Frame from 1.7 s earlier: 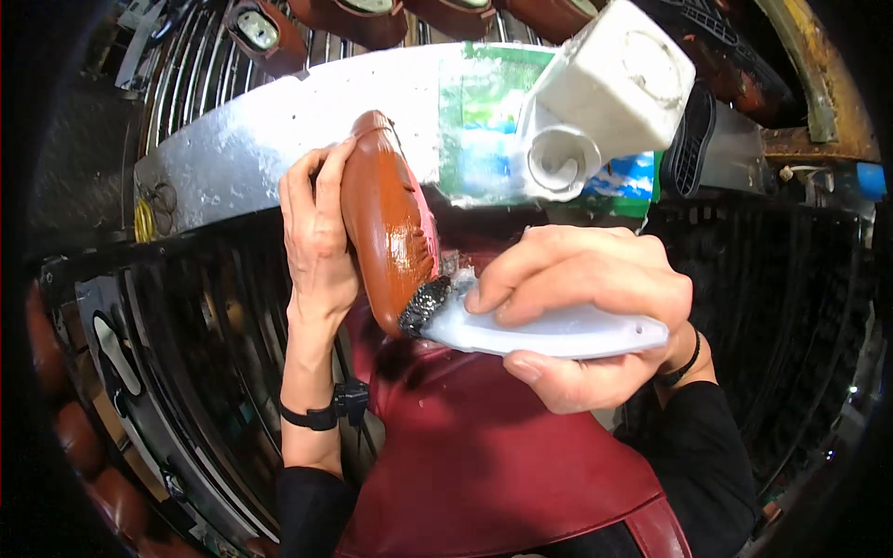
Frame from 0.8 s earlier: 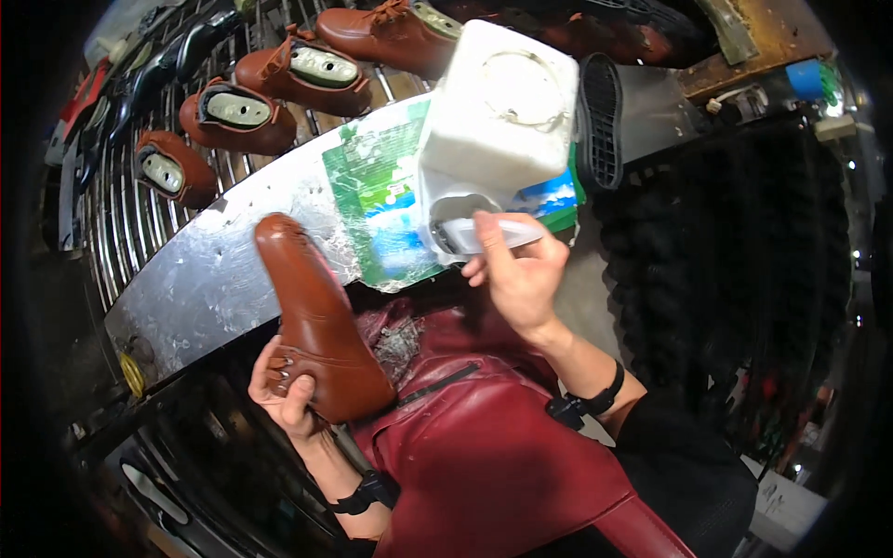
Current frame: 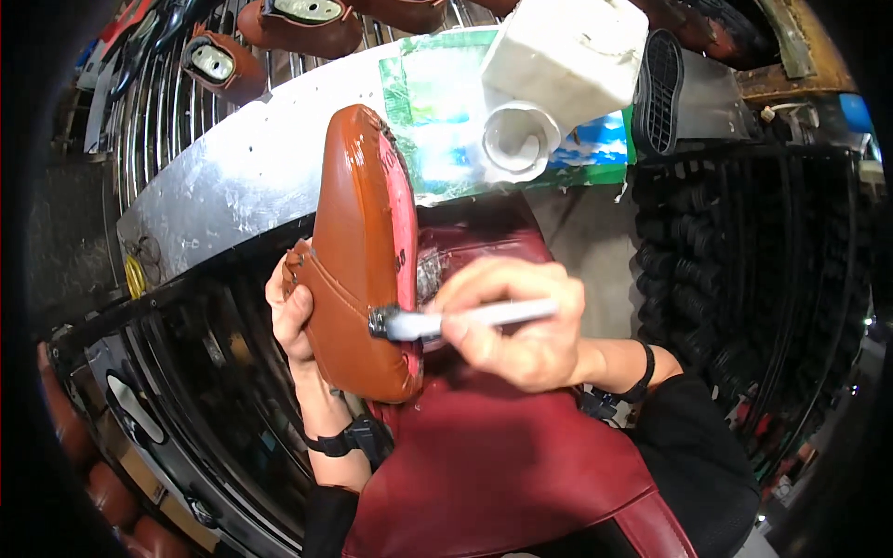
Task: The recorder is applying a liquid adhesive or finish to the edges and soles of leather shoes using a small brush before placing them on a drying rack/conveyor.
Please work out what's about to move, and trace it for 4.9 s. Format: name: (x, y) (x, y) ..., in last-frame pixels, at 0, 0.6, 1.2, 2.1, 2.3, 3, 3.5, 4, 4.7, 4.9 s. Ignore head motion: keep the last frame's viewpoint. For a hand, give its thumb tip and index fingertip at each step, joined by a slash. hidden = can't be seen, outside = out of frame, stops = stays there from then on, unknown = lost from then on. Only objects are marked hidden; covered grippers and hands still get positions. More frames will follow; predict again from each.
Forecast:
white-handled brush: (460, 319) (475, 343) (387, 152) (465, 123) (457, 118) (496, 175) (542, 160) (449, 195) (403, 217) (429, 299)
brown leather shoe: (360, 258) (320, 242) (314, 224) (209, 79) stops
brown leather shoe: hidden hidden hidden hidden hidden (280, 521) (285, 276) (350, 266) (340, 273) (341, 274)
left hand: (299, 290)/(315, 240) (258, 246)/(290, 214) (249, 235)/(262, 203) (174, 163)/(160, 174) (243, 471)/(241, 475) (284, 533)/(267, 525) (281, 349)/(264, 271) (339, 280)/(326, 276) (337, 275)/(325, 274) (334, 268)/(321, 265)
right hand: (446, 326)/(452, 314) (468, 365)/(444, 330) (399, 110)/(390, 118) (489, 95)/(467, 113) (487, 108)/(461, 97) (532, 161)/(519, 153) (536, 155)/(542, 150) (471, 168)/(456, 183) (399, 205)/(399, 210) (426, 312)/(416, 289)

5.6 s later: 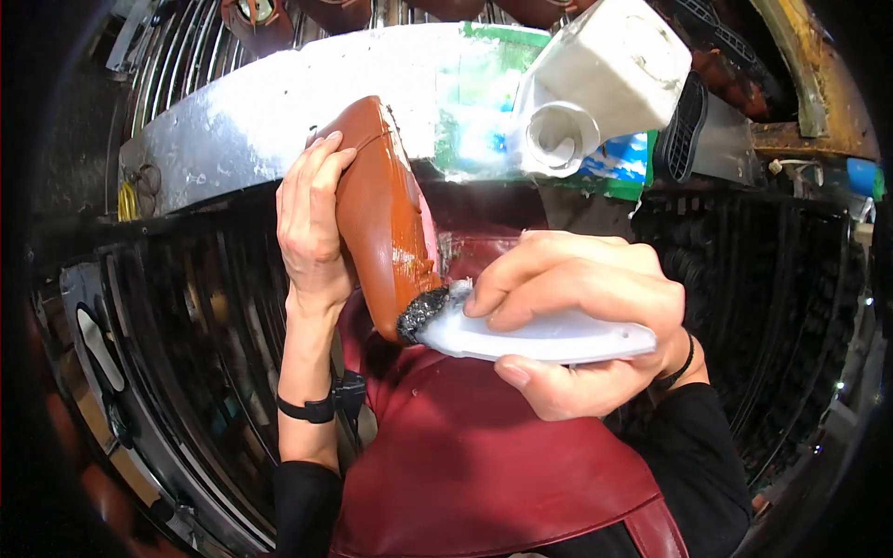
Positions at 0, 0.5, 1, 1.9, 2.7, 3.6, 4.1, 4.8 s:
white-handled brush: (527, 329) (506, 102) (579, 157) (506, 327) (563, 237) (518, 147) (504, 129) (596, 178)
brown leather shoe: (381, 216) (343, 95) (382, 199) (373, 199) (358, 198) (235, 37) (242, 25) (242, 25)
left hand: (359, 195)/(346, 148) (343, 149)/(322, 64) (347, 236)/(335, 176) (323, 191)/(345, 168) (402, 221)/(343, 165) (207, 18)/(190, 27) (207, 487)/(210, 491) (225, 373)/(192, 346)
right hand: (505, 359)/(503, 319) (499, 130)/(491, 94) (584, 143)/(577, 150) (492, 329)/(496, 313) (558, 249)/(528, 218) (545, 130)/(528, 148) (532, 105)/(507, 107) (609, 166)/(597, 163)

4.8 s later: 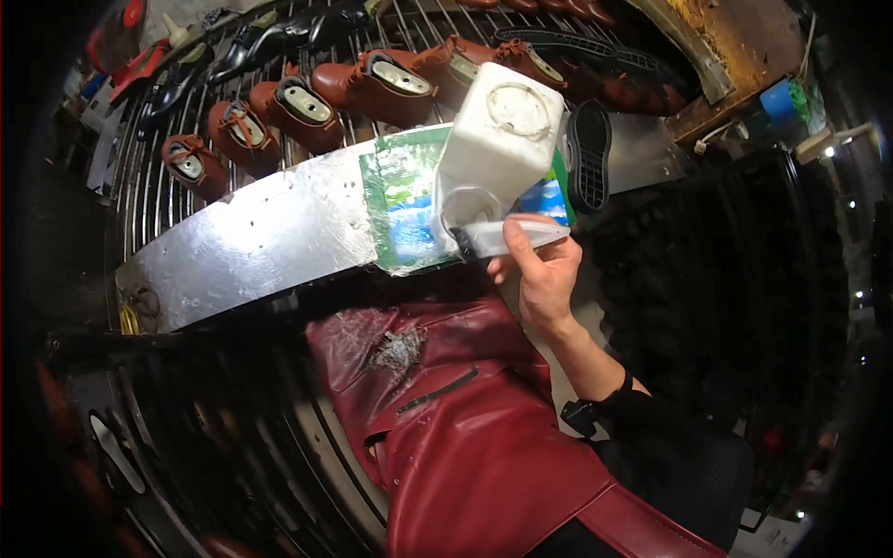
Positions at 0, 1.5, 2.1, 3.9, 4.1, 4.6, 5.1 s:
white-handled brush: (505, 237) (361, 233) (418, 324) (441, 220) (444, 280) (438, 355) (456, 301)
brown leather shoe: hidden (332, 339) (334, 333) (356, 338) (351, 339) (325, 313) (309, 286)
left hand: (241, 474)/(206, 452) (318, 338)/(306, 326) (328, 321)/(298, 294) (321, 380)/(306, 335) (312, 370)/(309, 326) (280, 318)/(292, 293) (267, 287)/(292, 261)
right hand: (510, 224)/(503, 224) (354, 224)/(354, 233) (417, 345)/(405, 329) (472, 192)/(459, 207) (442, 273)/(439, 276) (427, 374)/(429, 364) (461, 330)/(417, 293)

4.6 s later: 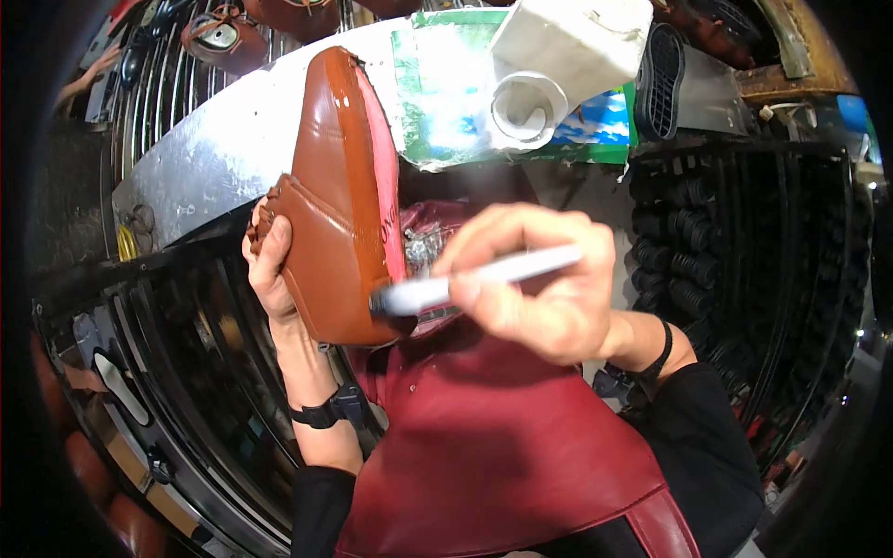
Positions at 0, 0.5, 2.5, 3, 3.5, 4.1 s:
white-handled brush: (474, 280) (522, 215) (519, 149) (531, 167) (579, 130) (509, 138)
brown leather shoe: (335, 209) (318, 178) (200, 54) stops
brown leather shoe: hidden hidden (55, 294) hidden (98, 338) (350, 222)
left hand: (278, 217)/(296, 186) (263, 181)/(297, 147) unknown
right hand: (456, 304)/(461, 290) (521, 258)/(465, 195) (535, 134)/(520, 141) (562, 146)/(544, 162) (580, 125)/(581, 117) (531, 119)/(512, 128)

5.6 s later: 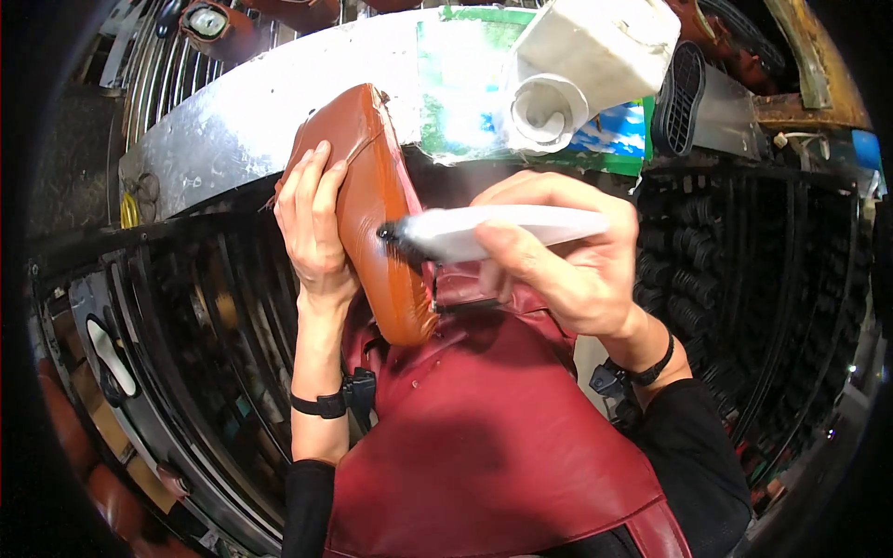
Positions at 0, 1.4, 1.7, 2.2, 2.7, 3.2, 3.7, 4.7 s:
white-handled brush: (488, 230) outside (516, 97) (570, 138) (508, 216) (498, 269) (551, 234) (486, 115)
brown leather shoe: (366, 212) (331, 39) (300, 29) (387, 192) (380, 189) (351, 177) (346, 179) (193, 53)
left hand: (369, 202)/(340, 161) (329, 109)/(318, 16) (301, 103)/(264, 46) (335, 242)/(326, 186) (316, 214)/(333, 168) (284, 175)/(310, 149) (322, 194)/(330, 161) (191, 34)/(165, 46)
right hand: (489, 233)/(478, 219) (498, 34)/outside (519, 93)/(516, 82) (600, 112)/(584, 134) (508, 221)/(506, 211) (489, 279)/(486, 249) (547, 240)/(494, 206) (518, 87)/(503, 108)

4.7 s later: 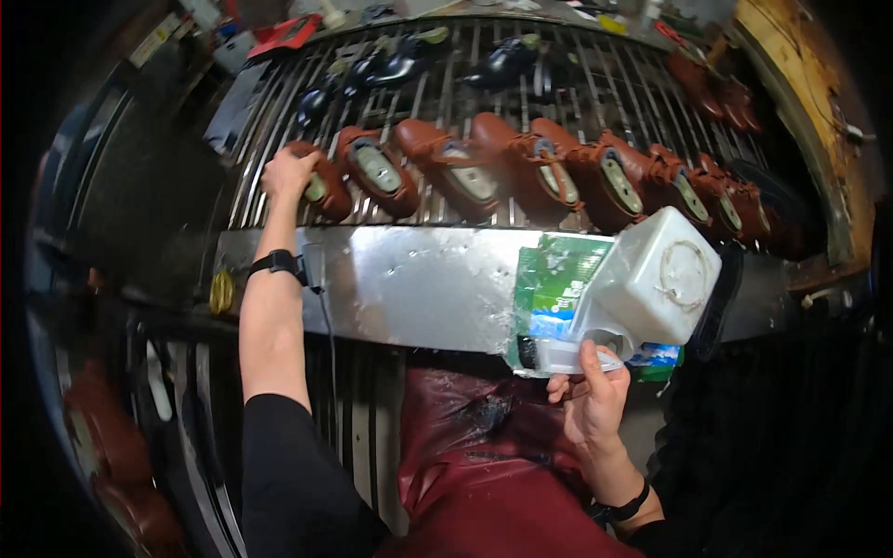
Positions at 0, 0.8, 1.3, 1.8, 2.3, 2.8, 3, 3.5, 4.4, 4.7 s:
white-handled brush: (565, 357) (618, 381) (615, 366) (531, 375) (532, 403) (569, 448) (564, 482) (593, 405) (615, 362) (582, 408)
brown leather shoe: (321, 181) (350, 187) stops
brown leather shoe: (105, 425) (120, 411) (370, 379) (449, 392) (456, 393) (463, 390) (470, 389) (458, 306) (472, 404) (471, 401)
left hand: (320, 158)/(291, 152) (88, 381)/(87, 363) (386, 416)/(367, 369) (447, 399)/(445, 390) (448, 392)/(445, 381) (468, 387)/(455, 362) (472, 381)/(457, 347) (463, 348)/(460, 288) (437, 428)/(430, 383) (431, 416)/(439, 377)
right hand: (591, 342)/(577, 351) (620, 372)/(613, 363) (614, 358)/(616, 350) (535, 364)/(529, 363) (530, 401)/(527, 399) (557, 463)/(556, 455) (554, 485)/(557, 472) (581, 422)/(582, 398) (639, 350)/(622, 357) (585, 404)/(577, 404)

